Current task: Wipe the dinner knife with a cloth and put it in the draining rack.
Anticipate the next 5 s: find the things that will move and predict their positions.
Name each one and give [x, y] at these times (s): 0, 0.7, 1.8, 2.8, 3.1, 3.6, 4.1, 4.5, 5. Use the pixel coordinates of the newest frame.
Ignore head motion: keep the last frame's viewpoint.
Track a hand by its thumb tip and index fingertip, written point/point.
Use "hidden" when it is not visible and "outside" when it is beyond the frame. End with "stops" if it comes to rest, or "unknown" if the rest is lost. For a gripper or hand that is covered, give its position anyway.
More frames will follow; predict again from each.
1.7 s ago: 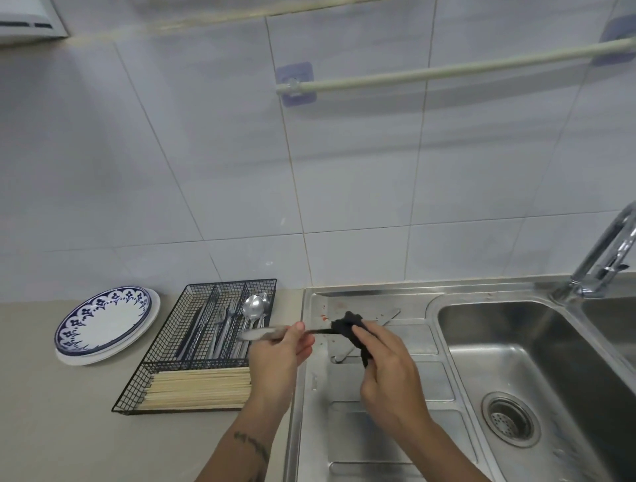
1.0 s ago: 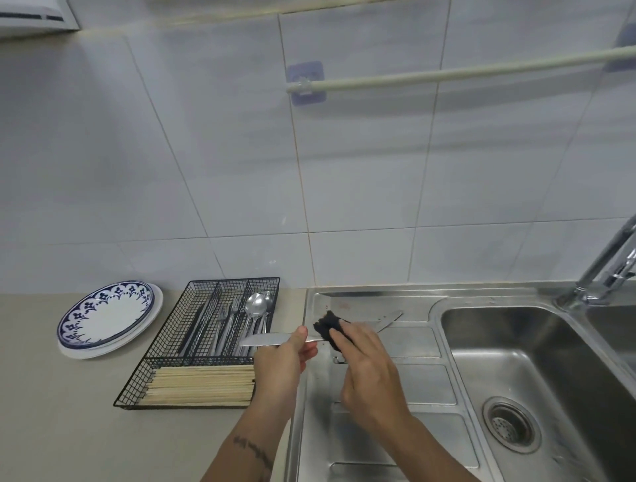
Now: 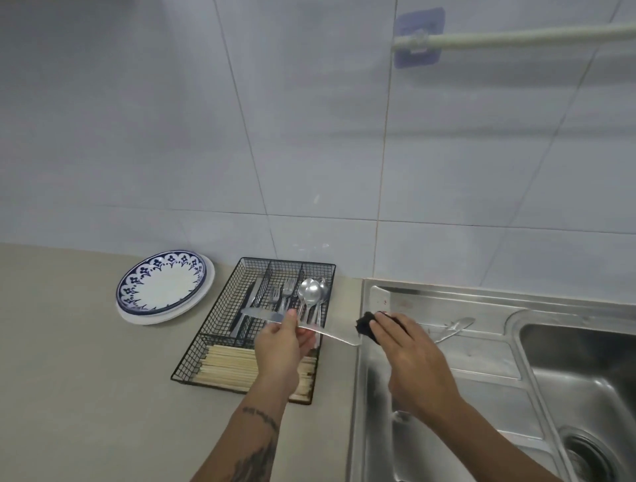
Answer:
silver dinner knife: [300, 325] [249, 299] hidden hidden hidden hidden hidden hidden hidden
silver dinner knife: [437, 341] [437, 341] [422, 349] [413, 361] [439, 378] [433, 368] [436, 379] [437, 390] [414, 382]
black cloth: [370, 326] [370, 347] [512, 393] [521, 406] [491, 383] [485, 376] [479, 383] [481, 383] [536, 386]
left hand: [294, 313]/[301, 323] [243, 290]/[245, 297] [424, 355]/[418, 346] [426, 363]/[420, 360] [448, 380]/[433, 384] [423, 379]/[426, 385] [432, 389]/[430, 402] [427, 404]/[435, 429] [418, 397]/[431, 405]
right hand: [398, 377]/[377, 327] [392, 386]/[369, 344] [556, 441]/[516, 383] [567, 453]/[519, 394] [529, 450]/[498, 386] [525, 448]/[491, 378] [525, 453]/[492, 383] [522, 459]/[490, 385] [576, 432]/[527, 362]

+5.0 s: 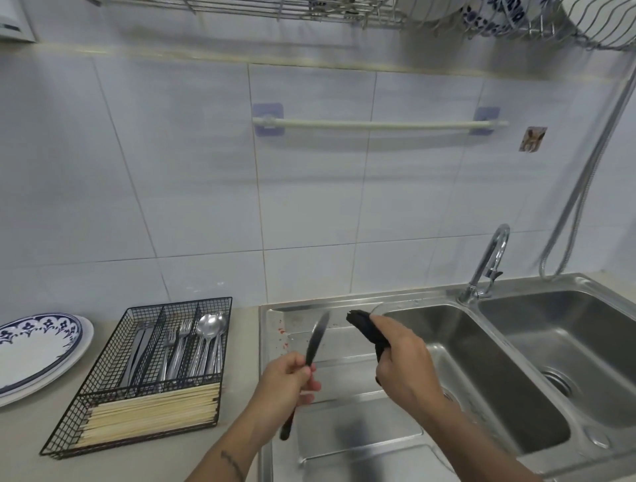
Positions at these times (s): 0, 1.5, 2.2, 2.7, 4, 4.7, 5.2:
silver dinner knife: [305, 370] [298, 348] [285, 354] [267, 348] [131, 329] hidden hidden
black cloth: [369, 330] [325, 340] [319, 351] [289, 351] [241, 355] [261, 354] [300, 372]
left hand: [304, 370]/[314, 373] [293, 339]/[298, 341] [274, 340]/[279, 353] [267, 339]/[272, 352] [124, 333]/[135, 327] [145, 342]/[149, 331] [276, 357]/[278, 373]
right hand: [393, 351]/[361, 316] [349, 365]/[330, 329] [343, 401]/[325, 352] [316, 405]/[293, 355] [261, 380]/[241, 348] [279, 369]/[263, 339] [318, 395]/[303, 351]

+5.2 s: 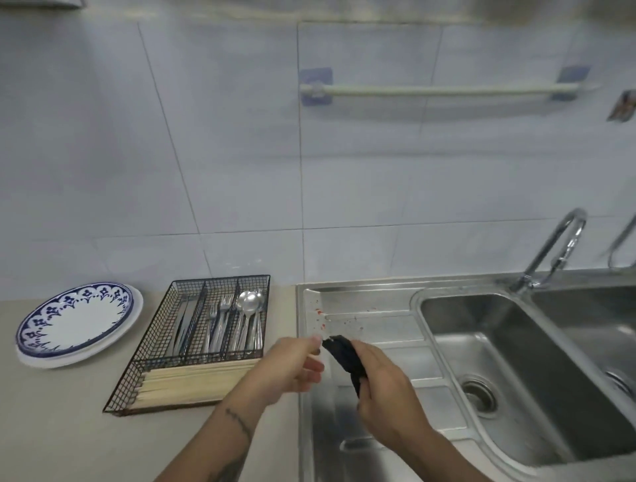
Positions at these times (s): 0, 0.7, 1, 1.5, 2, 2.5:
black cloth: [345, 357] [426, 427] [456, 440] [470, 471] [433, 442] [435, 433]
left hand: [320, 340]/[321, 356] [412, 393]/[413, 386] [439, 404]/[441, 392] [446, 456]/[442, 432] [398, 417]/[379, 388] [424, 448]/[409, 402]
right hand: [364, 382]/[348, 336] [448, 432]/[437, 416] [474, 432]/[480, 421] [496, 444]/[474, 435] [468, 414]/[452, 378] [461, 451]/[441, 408]

